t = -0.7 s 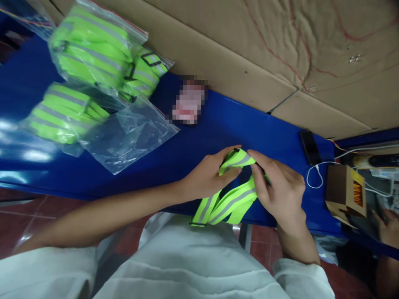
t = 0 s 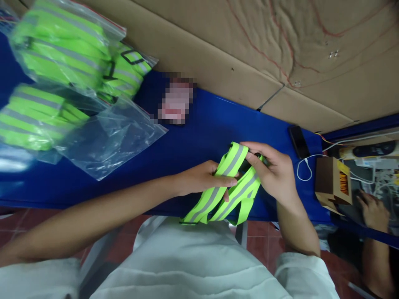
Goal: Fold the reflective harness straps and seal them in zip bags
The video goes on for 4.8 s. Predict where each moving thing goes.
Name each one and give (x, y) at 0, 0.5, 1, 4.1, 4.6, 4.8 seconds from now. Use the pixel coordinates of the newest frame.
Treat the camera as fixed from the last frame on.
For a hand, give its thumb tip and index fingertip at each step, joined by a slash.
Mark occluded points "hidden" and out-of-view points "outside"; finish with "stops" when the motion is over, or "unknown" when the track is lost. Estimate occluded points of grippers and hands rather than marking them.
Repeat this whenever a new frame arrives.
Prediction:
neon green reflective harness: (229, 181) (223, 180) (224, 175) (228, 172) (224, 174) (223, 172)
left hand: (241, 183)/(238, 187) (239, 185)/(232, 182) (238, 189)/(237, 177) unknown
right hand: (247, 153)/(241, 145) (238, 157)/(228, 147) (239, 154)/(234, 143) (238, 162)/(238, 141) (232, 163)/(228, 158) (233, 161)/(232, 160)

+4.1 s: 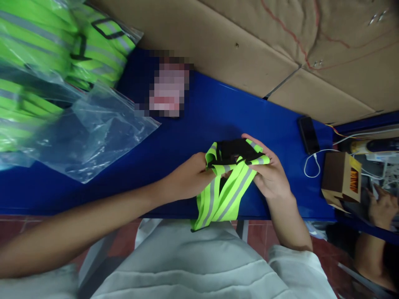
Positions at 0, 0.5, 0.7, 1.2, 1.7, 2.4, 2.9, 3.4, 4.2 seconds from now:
neon green reflective harness: (229, 173) (225, 176) (224, 173) (223, 174) (221, 173) (220, 185) (231, 188) (220, 181) (227, 182)
right hand: (242, 162)/(241, 137) (234, 163)/(230, 156) (236, 160)/(234, 159) (232, 161)/(230, 157) (232, 164)/(227, 167) (231, 176)/(226, 168) (233, 163)/(232, 167) (216, 191)/(216, 158) (233, 164)/(230, 155)

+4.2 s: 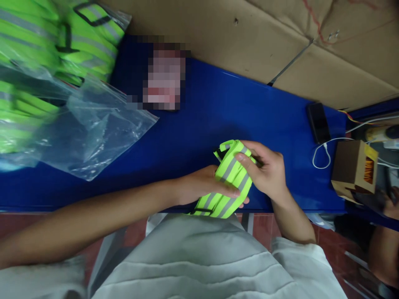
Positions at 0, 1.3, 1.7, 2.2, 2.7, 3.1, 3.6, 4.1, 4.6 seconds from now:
neon green reflective harness: (229, 176) (236, 183) (224, 177) (221, 170) (223, 175) (238, 174) (233, 177) (227, 173) (223, 172)
left hand: (246, 200)/(247, 193) (243, 202)/(238, 200) (243, 185)/(228, 186) (240, 180)/(231, 180) (242, 191)/(236, 186) (241, 198)/(234, 199) (238, 196)/(233, 196) (237, 186)/(227, 189) (236, 185)/(233, 182)
right hand: (235, 157)/(232, 148) (245, 152)/(233, 153) (239, 161)/(227, 147) (230, 168)/(231, 135) (226, 168)/(225, 156) (249, 149)/(237, 156) (243, 155)/(228, 154) (242, 153)/(232, 138) (223, 173)/(221, 153)

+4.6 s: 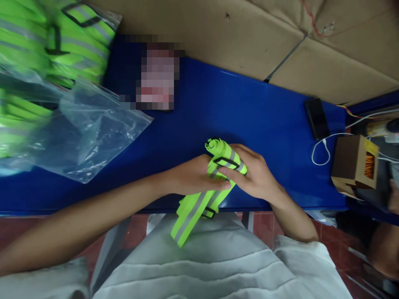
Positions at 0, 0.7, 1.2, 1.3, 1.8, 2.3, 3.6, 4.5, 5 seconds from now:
neon green reflective harness: (218, 171) (219, 174) (220, 172) (220, 172) (220, 170) (220, 173) (224, 169) (239, 169) (237, 169)
left hand: (232, 184)/(230, 181) (233, 188)/(230, 185) (226, 191)/(227, 180) (224, 194)/(226, 184) (218, 188)/(217, 184) (227, 189)/(223, 185) (237, 186)/(237, 161) (226, 198)/(227, 195) (222, 195)/(219, 199)
right hand: (218, 172)/(217, 152) (228, 158)/(229, 153) (232, 157)/(231, 156) (233, 156)/(231, 155) (237, 154)/(230, 155) (238, 150)/(233, 135) (233, 152)/(229, 148) (260, 141)/(238, 151) (257, 140)/(231, 152)

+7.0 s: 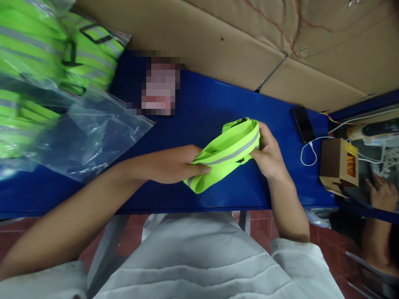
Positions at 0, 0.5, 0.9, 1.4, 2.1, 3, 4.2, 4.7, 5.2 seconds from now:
neon green reflective harness: (227, 153) (227, 151) (218, 150) (214, 160) (217, 165) (223, 171) (220, 139) (221, 145) (218, 141)
left hand: (217, 175)/(205, 186) (225, 168)/(220, 132) (222, 157)/(216, 137) (223, 151)/(203, 160) (231, 158)/(228, 168) (228, 173)/(229, 139) (213, 134)/(203, 115) (204, 138)/(206, 113) (216, 132)/(208, 119)
right hand: (238, 149)/(245, 124) (238, 150)/(237, 129) (231, 153)/(232, 127) (226, 155)/(227, 133) (227, 158)/(228, 152) (229, 168)/(232, 154) (239, 144)/(234, 137) (235, 145)/(232, 140) (229, 148)/(236, 158)

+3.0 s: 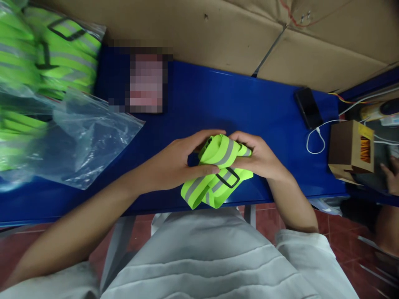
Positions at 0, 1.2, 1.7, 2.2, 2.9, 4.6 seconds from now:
neon green reflective harness: (218, 168) (213, 134) (214, 140) (211, 135) (208, 131) (202, 134)
left hand: (222, 170)/(223, 132) (204, 128)/(192, 108) (196, 133)/(195, 106) (206, 126)/(198, 113) (202, 122)/(205, 118) (196, 124)/(204, 128)
right hand: (223, 164)/(228, 149) (232, 137)/(228, 129) (229, 138)/(227, 133) (223, 142)/(232, 152) (207, 162)/(209, 142) (225, 149)/(218, 147)

